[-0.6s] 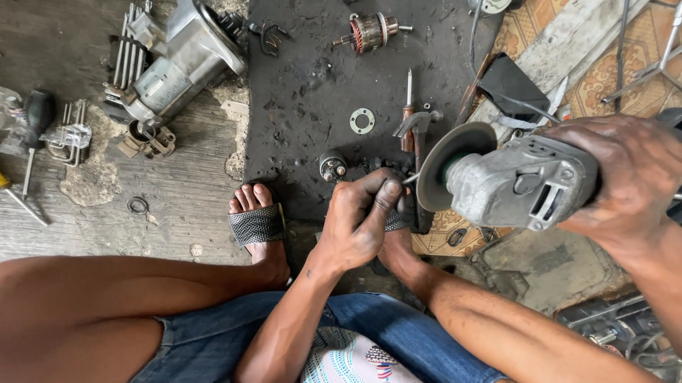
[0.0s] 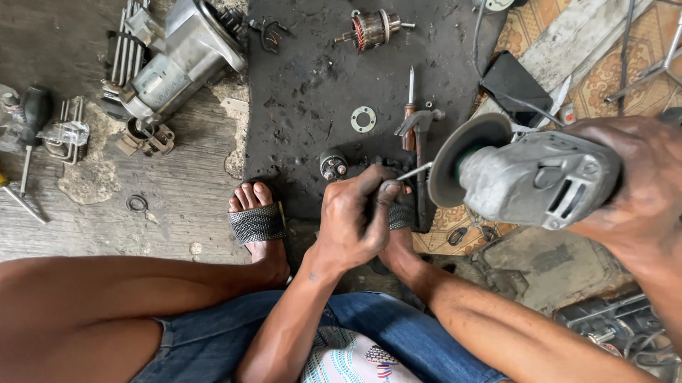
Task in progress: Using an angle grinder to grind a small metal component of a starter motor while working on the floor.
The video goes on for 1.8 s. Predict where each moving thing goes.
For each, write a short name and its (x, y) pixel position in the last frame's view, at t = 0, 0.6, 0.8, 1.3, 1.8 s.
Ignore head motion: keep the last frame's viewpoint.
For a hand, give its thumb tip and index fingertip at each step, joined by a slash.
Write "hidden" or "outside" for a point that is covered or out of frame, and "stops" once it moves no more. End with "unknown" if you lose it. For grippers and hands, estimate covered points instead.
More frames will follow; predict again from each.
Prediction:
angle grinder: (538, 177) (649, 131) (658, 152) (613, 196) (613, 193)
small thin metal rod: (412, 172) (411, 164) (441, 163) (452, 162) (446, 168)
left hand: (393, 185)/(396, 200) (394, 178)/(394, 206) (475, 195)/(457, 184) (485, 185)/(463, 187) (489, 196)/(463, 167)
right hand: (517, 191)/(579, 134) (575, 156)/outside (615, 147)/(648, 141) (558, 183)/(628, 194) (604, 188)/(603, 170)

